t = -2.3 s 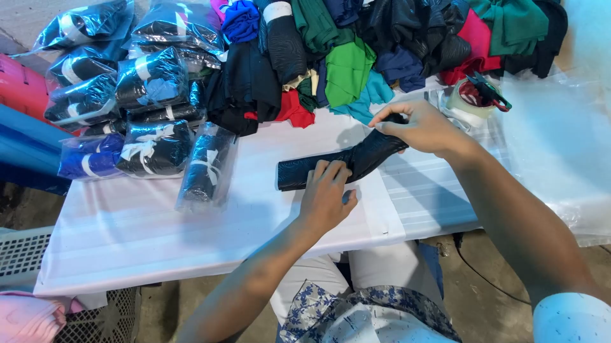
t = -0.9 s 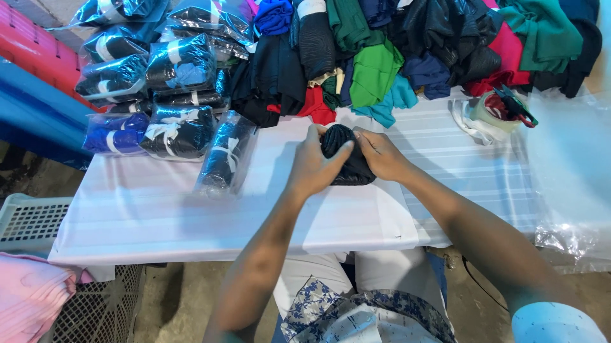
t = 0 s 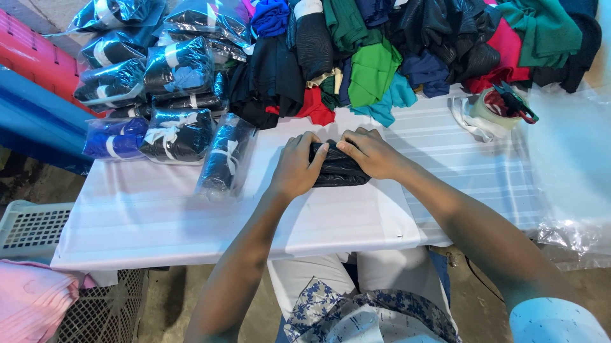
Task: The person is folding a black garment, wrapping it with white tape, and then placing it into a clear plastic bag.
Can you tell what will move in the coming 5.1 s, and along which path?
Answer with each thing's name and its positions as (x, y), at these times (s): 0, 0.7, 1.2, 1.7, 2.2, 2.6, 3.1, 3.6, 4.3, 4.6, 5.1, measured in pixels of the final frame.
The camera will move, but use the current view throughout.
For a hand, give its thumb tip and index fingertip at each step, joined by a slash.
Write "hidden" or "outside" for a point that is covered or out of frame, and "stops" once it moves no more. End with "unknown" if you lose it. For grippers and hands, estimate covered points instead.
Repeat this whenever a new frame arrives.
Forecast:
black textured garment: (338, 166) (333, 166) (338, 168) (337, 165) (336, 166) (341, 166) (339, 166) (338, 165) (336, 151) (354, 138) (376, 139)
left hand: (324, 142)/(321, 147) (310, 147)/(319, 147) (325, 149)/(336, 139) (337, 183)/(327, 139) (337, 185)/(327, 143) (337, 184)/(328, 146) (336, 195)/(326, 140) (325, 189)/(324, 140) (337, 167)/(336, 145) (364, 149)/(366, 144) (393, 151)/(369, 126)
right hand: (338, 138)/(349, 155) (337, 142)/(340, 154) (335, 147)/(331, 148) (333, 154)/(329, 133) (349, 175)/(329, 145) (355, 178)/(334, 153) (356, 177)/(336, 151) (367, 176)/(338, 153) (353, 152)/(334, 126) (363, 95)/(360, 105) (371, 81)/(395, 112)

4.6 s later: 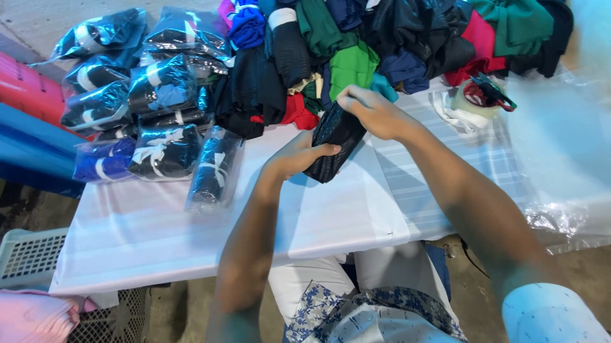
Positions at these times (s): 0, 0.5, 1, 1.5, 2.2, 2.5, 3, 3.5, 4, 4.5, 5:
black textured garment: (336, 140) (357, 139) (332, 121) (329, 127) (324, 131) (323, 134) (324, 125) (342, 136) (349, 135) (354, 141) (364, 146)
left hand: (345, 150)/(348, 145) (372, 150)/(350, 127) (344, 121)/(323, 122) (327, 117)/(321, 120) (319, 121)/(304, 108) (320, 120)/(306, 112) (341, 141)/(331, 125) (351, 147)/(342, 128) (361, 156)/(357, 135) (360, 159)/(356, 137) (366, 163)/(358, 151)
right hand: (340, 97)/(339, 107) (348, 83)/(374, 111) (344, 91)/(343, 104) (340, 108)/(345, 119) (332, 118)/(338, 122) (337, 116)/(335, 122) (338, 114)/(345, 123) (363, 101)/(352, 102) (370, 92)/(367, 121) (360, 105)/(349, 97) (369, 88)/(382, 122)

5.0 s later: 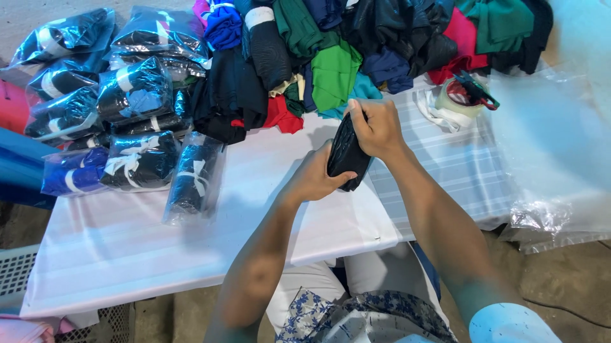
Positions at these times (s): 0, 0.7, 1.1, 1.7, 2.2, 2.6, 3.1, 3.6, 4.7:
black textured garment: (349, 151) (342, 147) (334, 132) (319, 136) (304, 133) (300, 146) (326, 146) (327, 133) (329, 133)
left hand: (352, 167)/(343, 155) (341, 168)/(339, 146) (343, 154)/(331, 138) (317, 129)/(307, 121) (290, 123)/(286, 121) (295, 125)/(285, 111) (306, 131)/(311, 122) (304, 125)/(302, 119) (327, 158)/(305, 108)
right hand: (352, 90)/(367, 125) (363, 84)/(356, 111) (360, 94)/(345, 106) (335, 103)/(339, 135) (319, 118)/(322, 142) (306, 133)/(319, 142) (321, 127)/(336, 130) (344, 97)/(326, 105) (361, 94)/(348, 117)

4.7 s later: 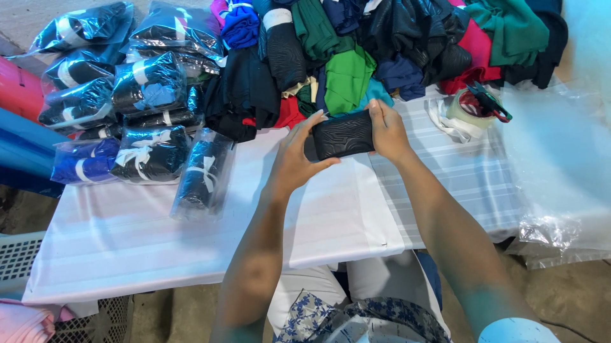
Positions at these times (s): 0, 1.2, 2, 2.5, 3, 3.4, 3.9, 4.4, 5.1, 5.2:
black textured garment: (342, 135) (344, 138) (340, 135) (340, 133) (336, 123) (324, 128) (319, 129) (322, 133) (340, 150) (337, 149)
white tying strip: (449, 125) (449, 125) (449, 125) (449, 125) (449, 125) (449, 125) (449, 125) (446, 121) (378, 105) (380, 98)
left hand: (338, 161)/(320, 110) (329, 155)/(326, 114) (341, 141)/(330, 129) (334, 134)/(321, 119) (355, 140)/(343, 118) (346, 135)/(334, 127) (327, 126)/(313, 117) (331, 129)/(313, 114) (341, 150)/(343, 131) (342, 149)/(342, 131)
right hand: (376, 99)/(361, 121) (369, 107)/(361, 113) (381, 100)/(361, 112) (382, 99)/(373, 126) (385, 109)/(361, 117) (362, 114)/(355, 116) (406, 118)/(414, 107) (410, 105)/(405, 99) (364, 110)/(371, 102) (383, 97)/(388, 92)

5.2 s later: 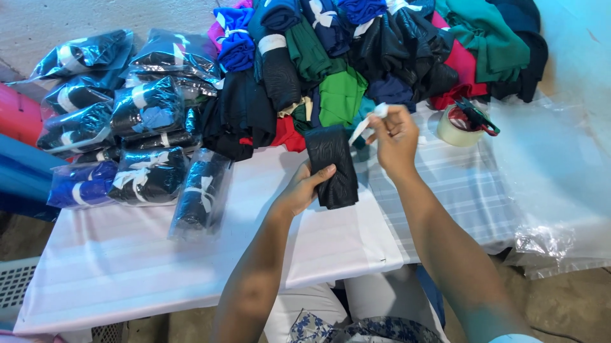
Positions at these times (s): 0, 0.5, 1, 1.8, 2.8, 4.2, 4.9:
black textured garment: (331, 167) (321, 158) (304, 140) (320, 144) (323, 178) (338, 170) (333, 172)
white tying strip: (370, 118) (365, 131) (329, 147) (319, 165) (324, 178) (326, 152) (325, 153)
left hand: (335, 167)/(335, 149) (327, 158)/(314, 132) (308, 145)/(296, 138) (306, 166)/(303, 132) (319, 174)/(318, 167) (326, 160)/(321, 151) (319, 160)/(319, 156)
right hand: (373, 116)/(378, 111) (367, 131)/(357, 126) (342, 151)/(338, 153) (323, 186)/(331, 189) (325, 164)/(325, 166) (331, 137)/(333, 151) (334, 140)/(340, 151)

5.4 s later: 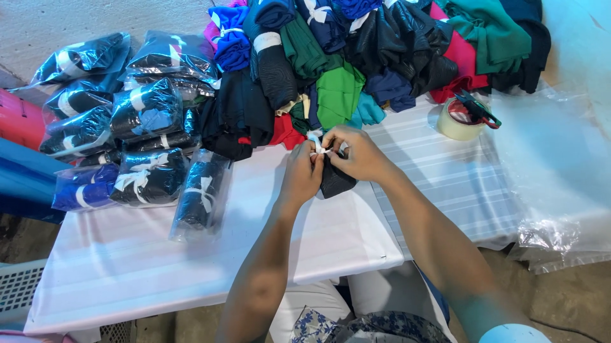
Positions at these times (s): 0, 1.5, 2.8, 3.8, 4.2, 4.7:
black textured garment: (334, 170) (330, 173) (329, 173) (320, 169) (324, 170) (318, 169)
left hand: (319, 154)/(318, 155) (315, 152)/(320, 156) (313, 155)/(315, 157) (297, 153)/(301, 151) (313, 162)/(304, 150) (309, 160)/(298, 147)
right hand: (330, 154)/(323, 147) (328, 146)/(329, 157) (322, 165)/(331, 152) (336, 152)/(343, 160) (324, 145)/(338, 161) (323, 147)/(334, 162)

